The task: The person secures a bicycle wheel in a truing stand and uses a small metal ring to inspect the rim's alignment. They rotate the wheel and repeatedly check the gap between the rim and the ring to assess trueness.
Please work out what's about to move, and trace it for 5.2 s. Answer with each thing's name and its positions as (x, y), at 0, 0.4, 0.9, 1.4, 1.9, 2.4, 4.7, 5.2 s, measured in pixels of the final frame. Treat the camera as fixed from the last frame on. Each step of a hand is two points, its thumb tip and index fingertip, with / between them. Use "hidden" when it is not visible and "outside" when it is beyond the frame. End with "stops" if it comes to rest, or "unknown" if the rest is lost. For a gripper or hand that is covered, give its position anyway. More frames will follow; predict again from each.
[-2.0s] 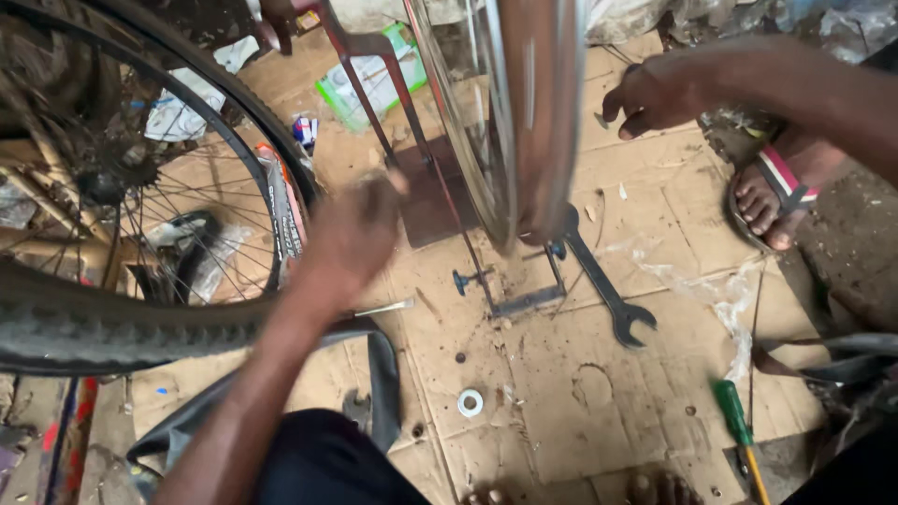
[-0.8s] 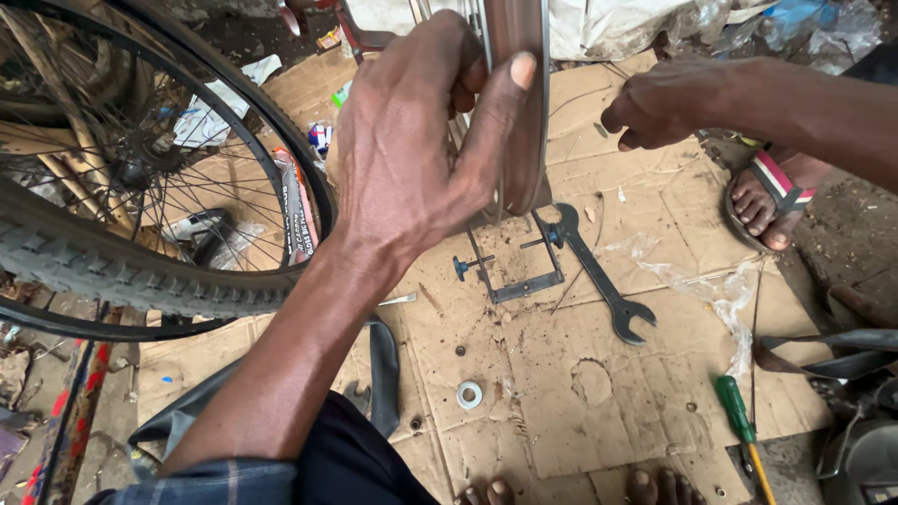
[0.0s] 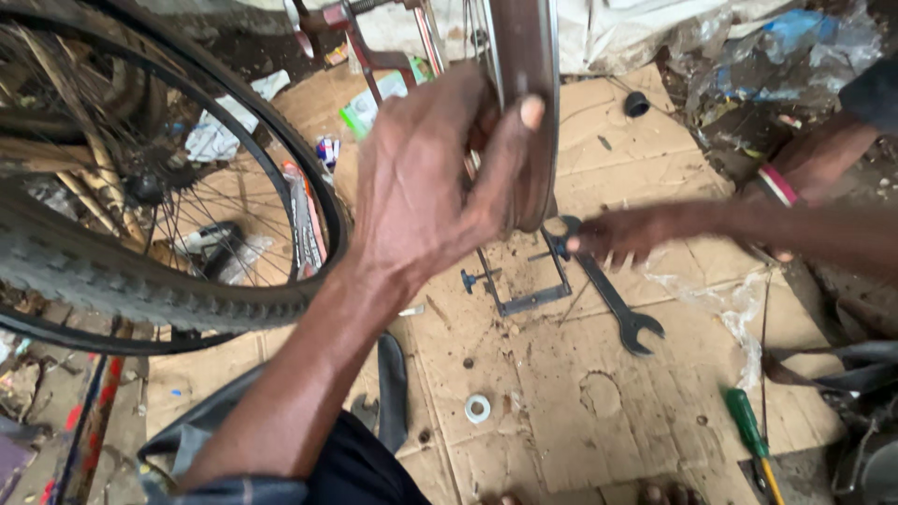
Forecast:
rusty spoked bicycle wheel rim: (516, 91) (515, 56) stops
dark red metal truing stand: (491, 245) (459, 168) (550, 165) (559, 160) (458, 168) (438, 173) (470, 187) (530, 168)
left hand: (519, 107)/(490, 133) (507, 235)/(516, 231) (490, 257)/(529, 228) (503, 258)/(513, 245) (467, 175)/(450, 137) outside outside outside
right hand: (573, 246)/(580, 246) (556, 284)/(557, 282) (560, 245)/(567, 264) (561, 238)/(567, 260) (625, 101)/(611, 142) outside unknown

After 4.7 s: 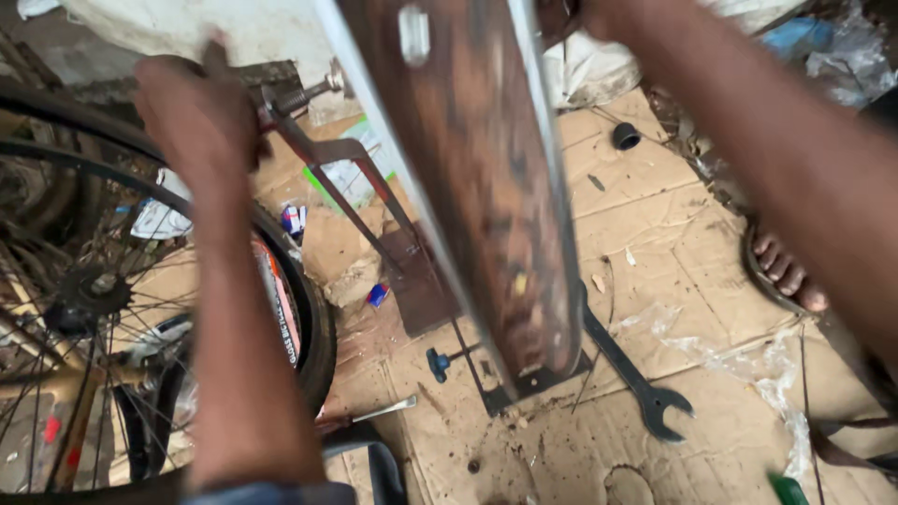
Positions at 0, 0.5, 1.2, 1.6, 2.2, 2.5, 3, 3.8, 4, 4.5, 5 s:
rusty spoked bicycle wheel rim: (477, 182) (477, 182) (477, 182) (477, 182) (477, 182) (402, 191) (387, 210) (360, 214) (351, 211) stops
dark red metal truing stand: (424, 281) (495, 239) (508, 232) (417, 273) (424, 284) (511, 253) (508, 260) (504, 264) (507, 268) (519, 267) (517, 268)
left hand: (213, 24)/(231, 91) (180, 32)/(212, 84) (231, 58)/(206, 37) (326, 94)/(328, 90) (319, 88)/(299, 44) (250, 153)/(201, 95) (419, 391)/(402, 288) (473, 362)/(472, 343) (472, 360)/(466, 332) (488, 362)/(489, 335) (470, 357)/(459, 323)

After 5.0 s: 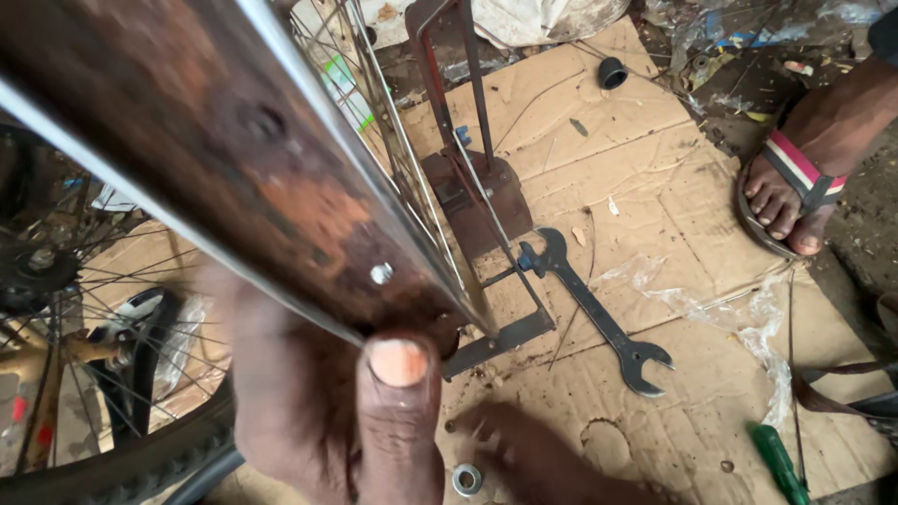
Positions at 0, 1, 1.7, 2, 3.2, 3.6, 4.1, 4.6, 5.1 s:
rusty spoked bicycle wheel rim: (288, 168) (267, 208) (273, 198) (257, 207) (390, 187) (350, 182) (348, 180) (345, 179) (320, 183)
small silver metal ring (spoke key): (467, 480) hidden (586, 254) hidden (563, 236) hidden hidden hidden (566, 282)
left hand: (404, 318)/(397, 277) (440, 349)/(397, 302) (412, 312)/(381, 277) (422, 317)/(412, 295) (408, 437)/(383, 308) outside unknown
right hand: (473, 451)/(469, 435) (542, 383)/(527, 391) (549, 271)/(544, 225) (555, 298)/(532, 262) (592, 218)/(578, 228) (573, 284)/(553, 294) (542, 380)/(525, 366) (556, 466)/(525, 458) (552, 280)/(552, 282)

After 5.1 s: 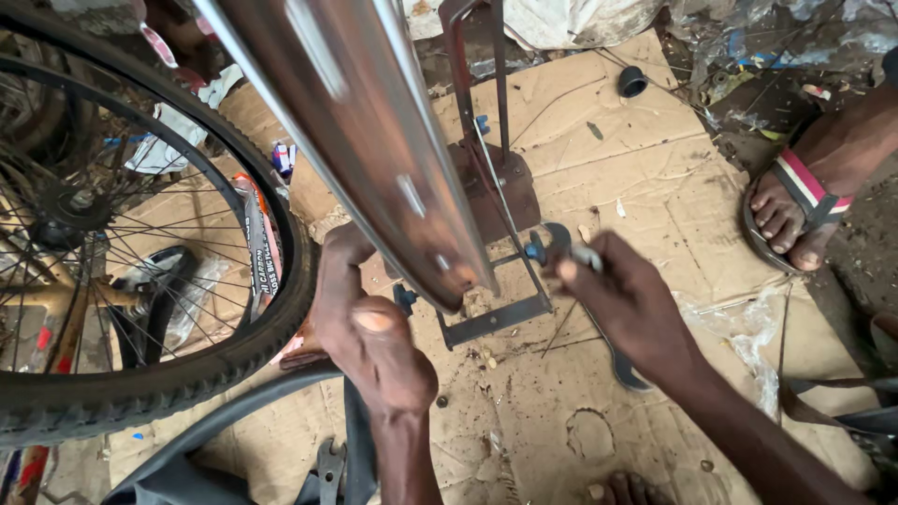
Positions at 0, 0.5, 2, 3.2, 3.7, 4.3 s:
rusty spoked bicycle wheel rim: (372, 147) (364, 151) (373, 158) (368, 151) (358, 146) (352, 146)
small silver metal ring (spoke key): (585, 258) (566, 231) (619, 239) (622, 251) stops
left hand: (369, 310)/(404, 236) (331, 297)/(335, 203) (332, 276)/(363, 225) (463, 279)/(460, 271) (453, 279)/(421, 259) (433, 275)/(441, 261)
right hand: (566, 270)/(565, 272) (549, 251)/(557, 248) (597, 250)/(627, 247) (604, 263)/(631, 260) (608, 265)/(632, 262) (602, 266)/(614, 262)

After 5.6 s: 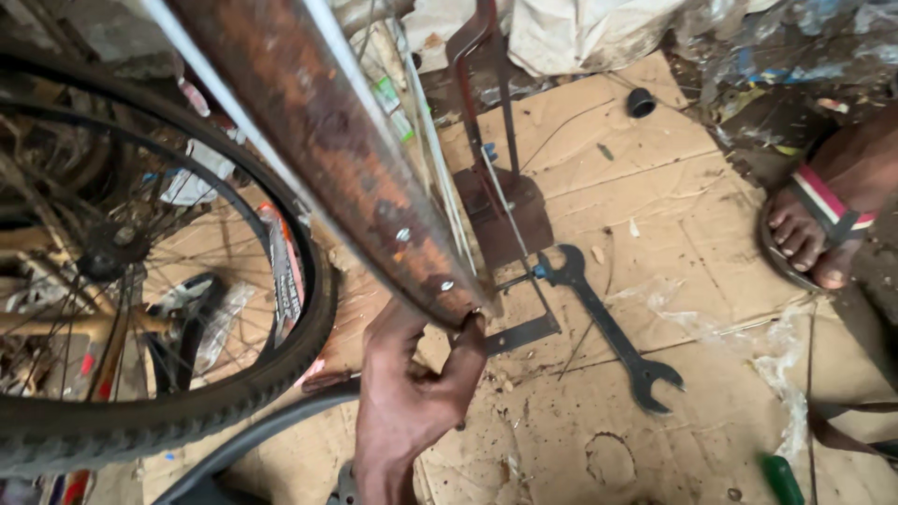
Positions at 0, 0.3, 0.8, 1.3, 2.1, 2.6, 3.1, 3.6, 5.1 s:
rusty spoked bicycle wheel rim: (358, 161) (359, 165) (330, 146) (363, 135) (352, 147) (360, 149) (368, 120) (330, 80) (350, 131)
small silver metal ring (spoke key): hidden hidden (619, 285) (597, 270) (585, 270) (579, 271) (543, 236) (465, 179) hidden
left hand: (467, 331)/(470, 301) (473, 328)/(473, 304) (479, 326)/(474, 305) (464, 252)/(469, 232) (450, 229)/(463, 206) (450, 233)/(459, 211) (451, 255)/(464, 243) (422, 349)/(386, 267) outside
right hand: (743, 258)/(823, 192) (855, 270)/outside (655, 282)/(631, 287) (610, 310)/(641, 234) (589, 309)/(621, 231) (587, 308)/(606, 234) (567, 249)/(543, 204) (493, 161)/(452, 151) outside

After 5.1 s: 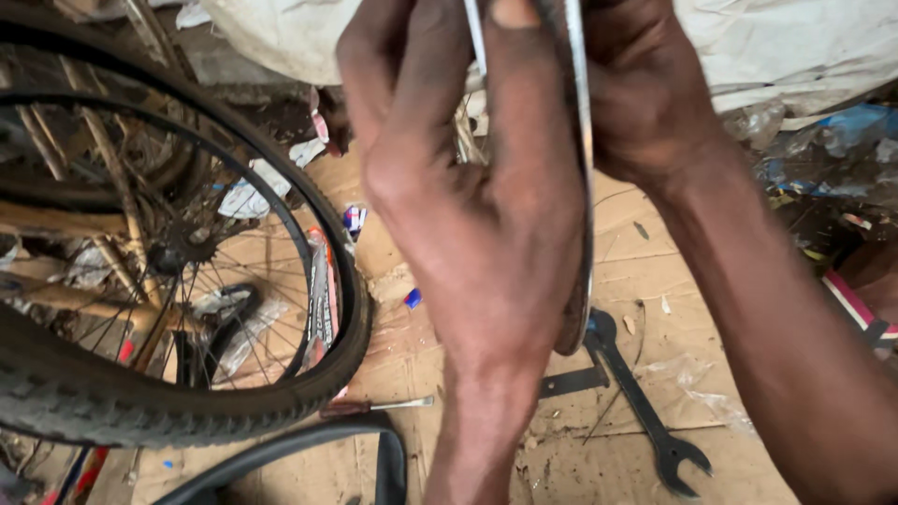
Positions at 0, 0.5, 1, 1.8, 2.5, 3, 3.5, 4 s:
rusty spoked bicycle wheel rim: (547, 154) (584, 193) (564, 202) (551, 234) (541, 219) (530, 214) (520, 215) (510, 208)
small silver metal ring (spoke key): hidden hidden (654, 332) (625, 341) (619, 346) stops
dark red metal truing stand: (578, 379) (578, 379) (578, 379) (483, 345) (532, 330) (633, 279) (627, 277) (641, 266)
left hand: (501, 40)/outside (526, 103)/(541, 69) (416, 288)/(458, 284) (563, 313)/(520, 281) (554, 305)/(527, 288) (563, 309)/(528, 301) (551, 322)/(539, 314) (551, 328)/(545, 315)
right hand: (518, 64)/(511, 17) (576, 77)/(603, 66) (659, 347)/(655, 344) (624, 366)/(628, 352) (615, 373)/(621, 361) (611, 376)/(616, 364) stops

